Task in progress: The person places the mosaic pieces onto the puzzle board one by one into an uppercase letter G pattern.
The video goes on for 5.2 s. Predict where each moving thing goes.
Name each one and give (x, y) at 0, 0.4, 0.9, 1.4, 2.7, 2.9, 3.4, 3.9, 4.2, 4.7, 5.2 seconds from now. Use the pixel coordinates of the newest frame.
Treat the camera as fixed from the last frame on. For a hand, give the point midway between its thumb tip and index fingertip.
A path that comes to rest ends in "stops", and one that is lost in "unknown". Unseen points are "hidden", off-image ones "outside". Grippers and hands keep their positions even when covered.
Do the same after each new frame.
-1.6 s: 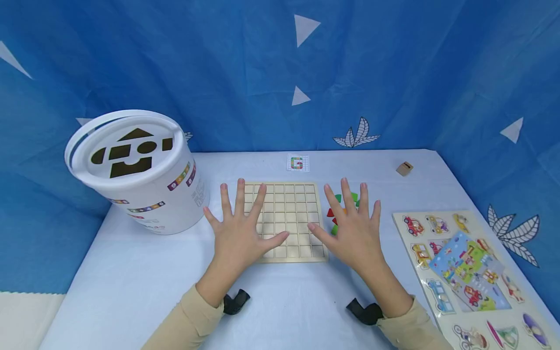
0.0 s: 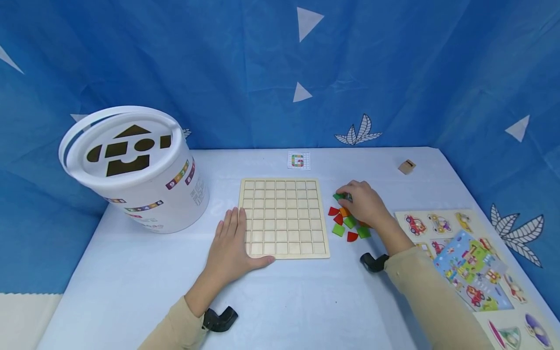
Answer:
dark green quarter-circle tile: (338, 196) (339, 196) (310, 187) (291, 191) stops
orange square tile: (345, 212) (345, 212) (345, 212) (345, 212) (345, 212) (345, 212) (346, 210) (332, 196) (304, 193) (281, 192) (281, 193)
right hand: (338, 200) (338, 199) (308, 188) (289, 191) (332, 200) (340, 210) (345, 214) (330, 196) (302, 191) (279, 191) (279, 193)

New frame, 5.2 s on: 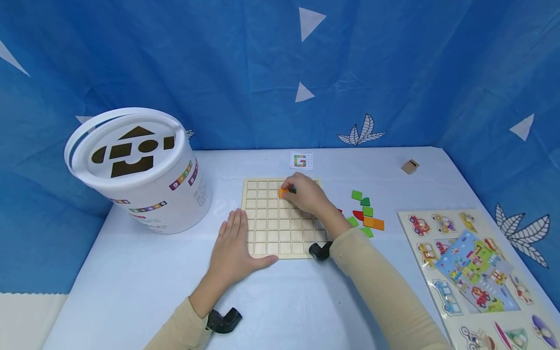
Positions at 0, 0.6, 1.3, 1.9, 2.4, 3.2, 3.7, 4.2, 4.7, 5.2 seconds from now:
light green square tile: (357, 194) (357, 194) (357, 195) (334, 189) (289, 189) (272, 193) stops
right hand: (281, 193) (307, 190) (359, 196) (336, 189) (289, 189) (271, 193) (274, 194) (313, 191) (362, 201) (369, 203)

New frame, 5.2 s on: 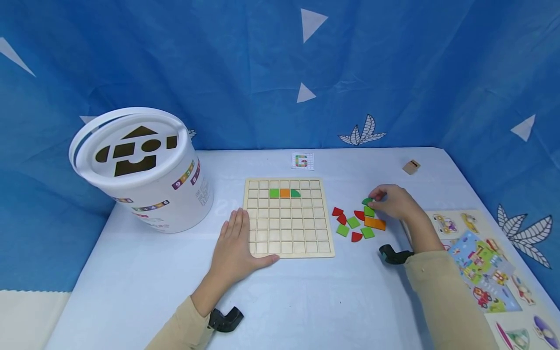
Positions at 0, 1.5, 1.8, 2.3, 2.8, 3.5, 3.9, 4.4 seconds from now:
dark green quarter-circle tile: (367, 200) (281, 189) (268, 191) (263, 192) stops
right hand: (370, 203) (282, 189) (266, 191) (262, 194) (261, 194) (283, 190) (332, 194) (369, 209)

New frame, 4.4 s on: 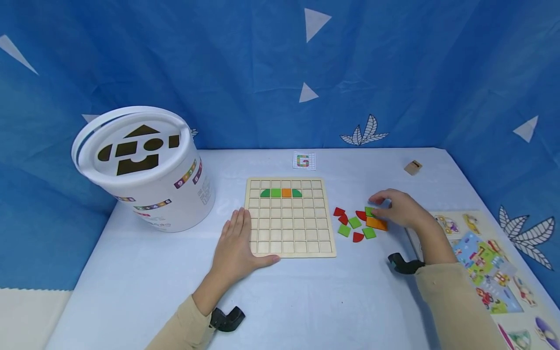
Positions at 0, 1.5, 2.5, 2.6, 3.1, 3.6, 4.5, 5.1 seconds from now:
light green square tile: (371, 211) (300, 196) (264, 201) stops
right hand: (371, 209) (302, 196) (264, 203) (264, 203) (264, 206) (289, 203) (369, 219) (373, 224)

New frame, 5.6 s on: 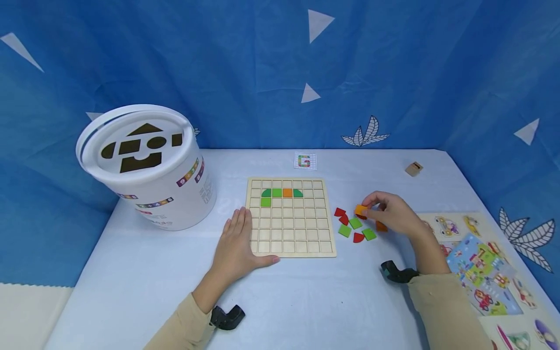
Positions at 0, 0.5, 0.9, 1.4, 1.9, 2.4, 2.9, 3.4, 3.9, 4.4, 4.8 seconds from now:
orange square tile: (361, 210) (310, 202) (279, 203) (266, 210) stops
light green square tile: (345, 230) (345, 230) (345, 230) (345, 230) (345, 230) (345, 230) (345, 230) (345, 230) (346, 230) (331, 221) (300, 218)
right hand: (363, 211) (311, 202) (280, 203) (265, 210) (265, 215) (285, 216) (334, 223) (346, 233) (345, 235) (329, 223) (298, 220)

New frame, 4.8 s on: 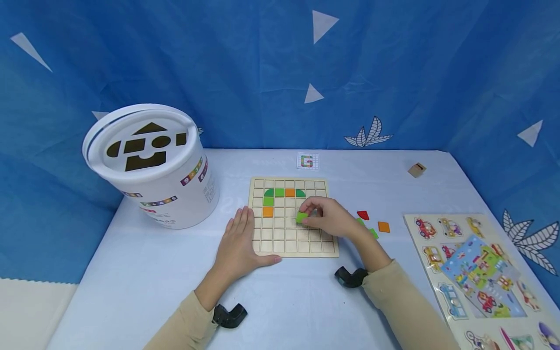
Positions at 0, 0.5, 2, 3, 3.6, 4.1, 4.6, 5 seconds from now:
light green square tile: (302, 218) (276, 218) (268, 223) stops
red quarter-circle tile: (363, 215) (363, 215) (363, 215) (363, 214) (362, 212) (358, 205) (333, 205) (301, 215)
right hand: (300, 220) (274, 220) (284, 221) (365, 216) (363, 217) (356, 208) (329, 206) (297, 216)

